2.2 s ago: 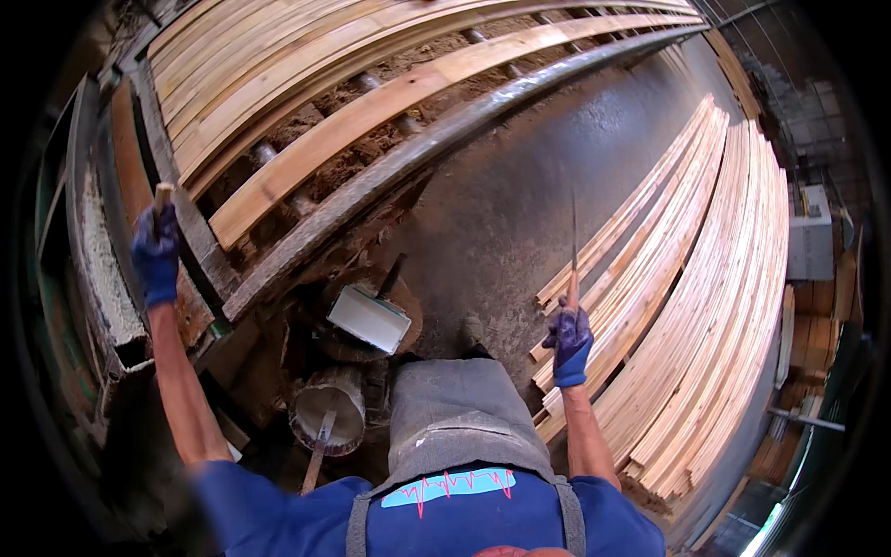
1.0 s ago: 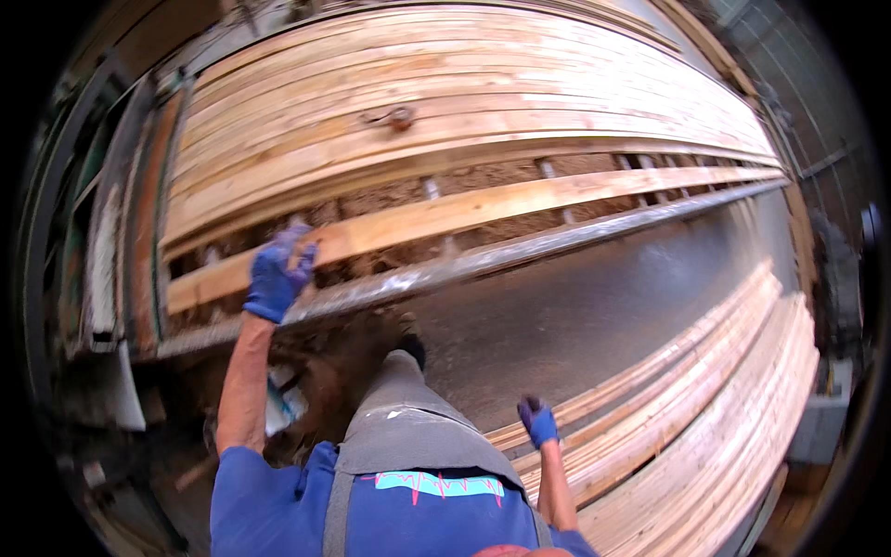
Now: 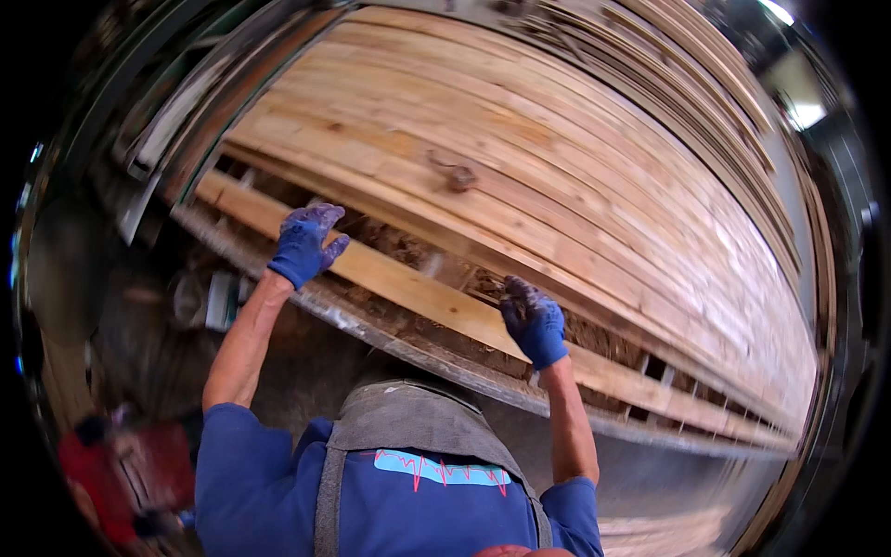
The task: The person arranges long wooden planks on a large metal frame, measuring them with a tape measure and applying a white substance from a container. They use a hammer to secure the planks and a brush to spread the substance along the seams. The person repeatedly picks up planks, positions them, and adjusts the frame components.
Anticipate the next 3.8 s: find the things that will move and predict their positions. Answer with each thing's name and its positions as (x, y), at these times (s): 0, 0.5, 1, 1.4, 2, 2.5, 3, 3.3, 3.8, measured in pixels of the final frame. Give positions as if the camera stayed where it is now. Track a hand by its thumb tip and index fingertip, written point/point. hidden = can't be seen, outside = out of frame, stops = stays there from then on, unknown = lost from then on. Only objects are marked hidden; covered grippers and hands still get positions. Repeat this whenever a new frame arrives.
teal glue applicator box with black handle: (221, 301) (221, 301) (222, 297) (178, 282) (341, 144) (228, 97) (270, 117) (384, 166) (608, 285)
left hand: (348, 238)/(343, 213) (297, 400)/(300, 396) (327, 488)/(337, 487) (320, 436)/(325, 434) (353, 440)/(361, 441) (327, 431)/(339, 431) (322, 421)/(334, 423) (342, 426)/(350, 426) (392, 455)/(393, 447)
right hand: (510, 302)/(513, 285) (308, 373)/(305, 360) (245, 309)/(251, 306) (218, 304)/(222, 293) (381, 161)/(391, 171) (248, 106)/(258, 114) (300, 133)/(313, 136) (416, 193)/(421, 191) (613, 302)/(613, 297)

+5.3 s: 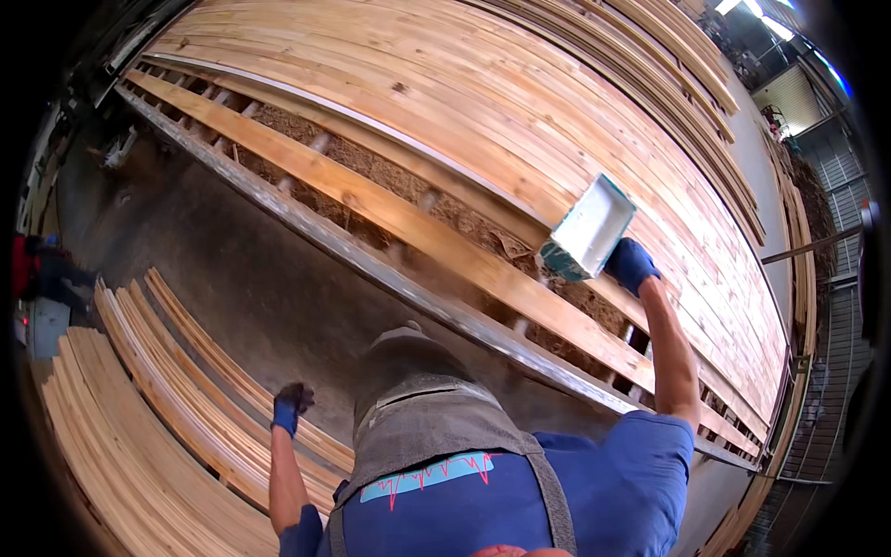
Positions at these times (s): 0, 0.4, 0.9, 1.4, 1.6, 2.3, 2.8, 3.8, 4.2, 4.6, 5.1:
teal glue applicator box with black handle: (590, 228) (672, 294) (723, 358) (746, 383) (754, 394) (769, 413) (769, 418) (775, 413) (775, 410) (770, 401) (763, 386)
long thin wooden strip: (445, 164) (445, 164) (445, 164) (445, 164) (445, 164) (445, 164) (445, 164) (754, 410) (755, 409) (759, 411) (358, 92)
left hand: (294, 395)/(300, 396) (362, 462)/(369, 463) (508, 498)/(508, 494) (551, 532)/(550, 532) (595, 530)/(593, 529) (634, 522)/(632, 522) (759, 442)/(761, 437) (755, 411)/(757, 407) (755, 410)/(757, 407) (760, 413)/(761, 408) (697, 503)/(693, 504)
right hand: (595, 254)/(600, 250) (680, 320)/(684, 323) (726, 374)/(726, 373) (747, 396)/(748, 394) (755, 406)/(756, 405) (766, 422)/(765, 421) (768, 426)/(768, 424) (775, 421)/(776, 419) (775, 418)/(775, 416) (768, 410)/(769, 408) (762, 393)/(761, 393)

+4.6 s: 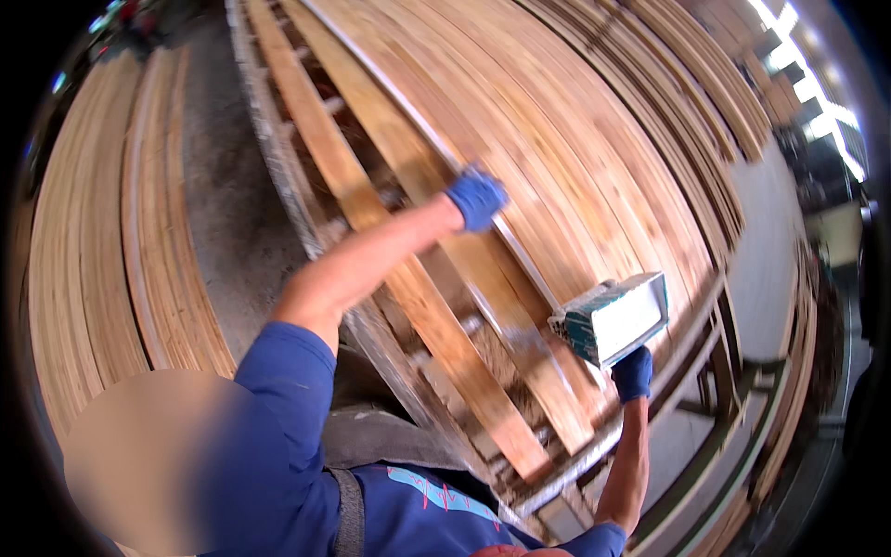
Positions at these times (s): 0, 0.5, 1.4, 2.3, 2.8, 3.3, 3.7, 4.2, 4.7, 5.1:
teal glue applicator box with black handle: (615, 319) (456, 94) outside outside outside outside outside outside outside outside
long thin wooden strip: (445, 156) outside stops
left hand: (483, 209)/(487, 195) (205, 251)/(203, 243) (166, 232)/(172, 242) (170, 99)/(173, 100) (170, 44)/(172, 46) (180, 40)/(181, 42) (177, 21)/(178, 22) (187, 15)/(187, 17) (191, 6)/(191, 8) (189, 7)/(190, 9)
right hand: (609, 349)/(614, 347) (467, 124)/(479, 140) outside outside outside outside outside outside stops

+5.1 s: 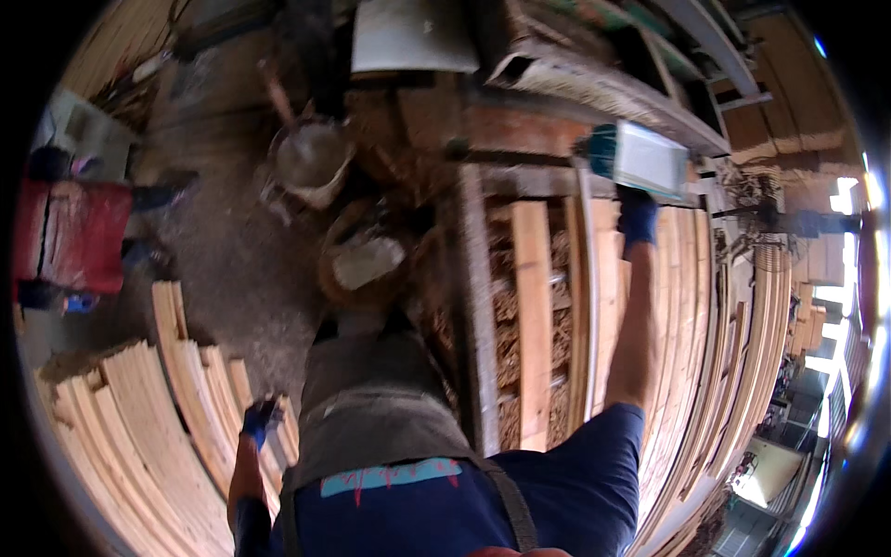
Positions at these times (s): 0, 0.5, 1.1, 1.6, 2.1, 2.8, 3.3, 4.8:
teal glue applicator box with black handle: (639, 159) (496, 282) (384, 266) (375, 265) (375, 265) hidden hidden hidden
long wide wooden plank: (535, 320) (535, 320) (535, 320) (535, 320) (535, 320) (516, 519) (512, 510) (542, 511)
long thin wooden strip: (590, 299) (590, 299) (590, 299) (590, 299) (590, 299) (590, 299) (590, 299) (563, 505)
left hand: (273, 400)/(278, 403) (245, 341)/(252, 341) (234, 433)/(241, 438) (230, 367)/(235, 372) (425, 372)/(424, 372) (525, 311)/(510, 317) (505, 265)/(495, 265) (554, 403)/(551, 400)
right hand: (620, 182)/(618, 199) (499, 318)/(521, 295) (391, 295)/(400, 290) (387, 341)/(397, 335) (556, 506)/(569, 505) (516, 554)/(508, 551) (519, 536)/(508, 534) (563, 517)/(568, 505)

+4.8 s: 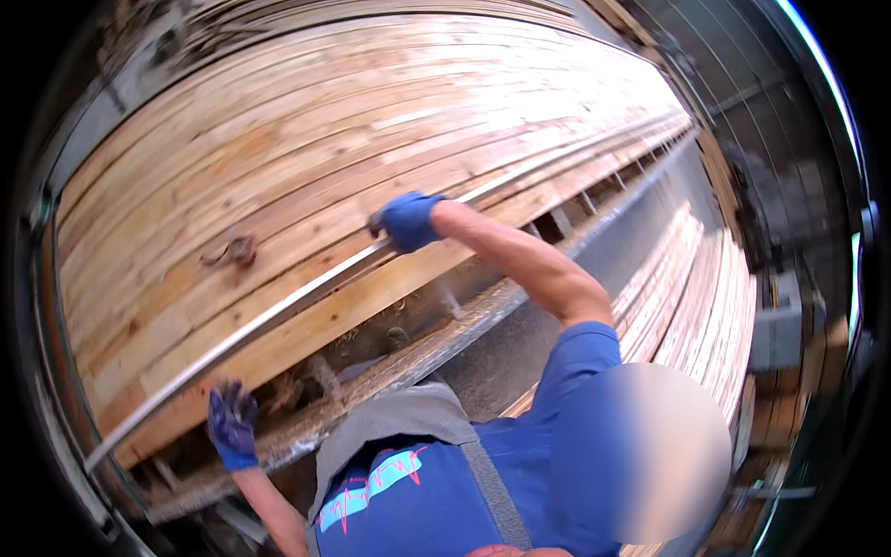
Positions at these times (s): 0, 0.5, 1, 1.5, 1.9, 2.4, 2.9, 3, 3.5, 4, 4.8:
long wide wooden plank: (397, 281) (434, 263) (485, 250) (492, 251) (557, 245) stops
long thin wooden strip: (379, 251) (405, 241) (416, 211) (408, 205) (429, 213) (432, 225) (473, 249) (468, 254) (492, 272) (322, 368) (214, 425)
left hand: (212, 395)/(221, 379) (199, 385)/(206, 367) (188, 369)/(193, 353) (183, 346)/(203, 347) (189, 374)/(206, 366) (196, 385)/(214, 377) (205, 419)/(218, 405) (203, 422)/(217, 410) (234, 426)/(244, 412) (296, 387)/(309, 382) (217, 449)/(222, 431)
right hand: (401, 242)/(381, 235) (405, 261)/(381, 250) (521, 208)/(521, 213) (493, 218)/(493, 226) (523, 184)/(513, 194) (538, 177)/(521, 182) (534, 206)/(527, 208) (513, 225)/(511, 227) (517, 258)/(524, 256) (528, 230)/(519, 228) (273, 236)/(268, 202)

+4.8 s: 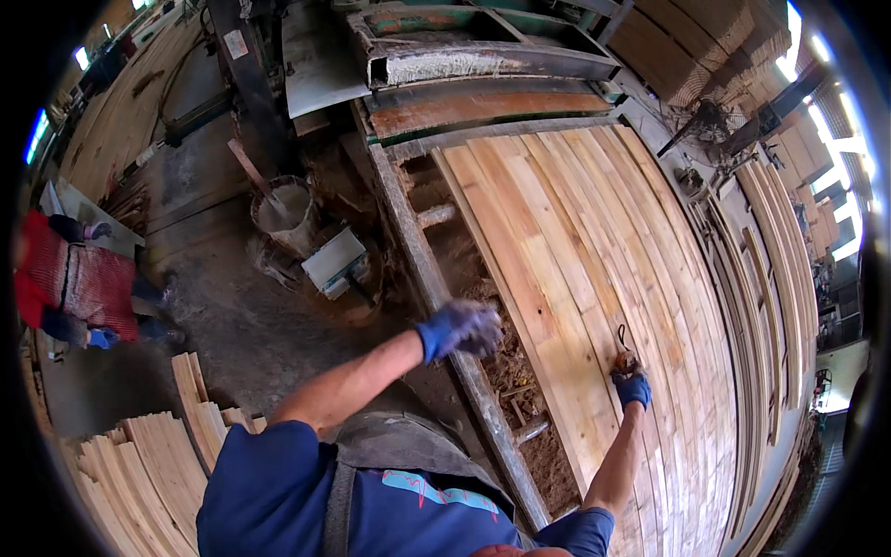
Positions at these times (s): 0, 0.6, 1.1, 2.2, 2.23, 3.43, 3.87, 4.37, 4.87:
long thin wooden strip: (512, 317) (503, 316) (498, 297) (484, 247) stops
orange tape measure with strap: (626, 362) (632, 401) (543, 368) (442, 229) (438, 217) (433, 35) stops
left hand: (492, 314)/(496, 318) (475, 252)/(475, 257) (471, 171)/(454, 153) (381, 216)/(377, 201) (360, 222)/(357, 211) (252, 390)/(264, 399) (244, 336)/(257, 345) (281, 37)/(279, 16) outside
right hand: (617, 370)/(637, 362) (621, 409)/(621, 412) (533, 398)/(538, 383) (449, 265)/(456, 253) (444, 248)/(450, 238) (375, 103)/(377, 96) (390, 160)/(399, 160) (474, 266)/(484, 268) (513, 313)/(525, 317)

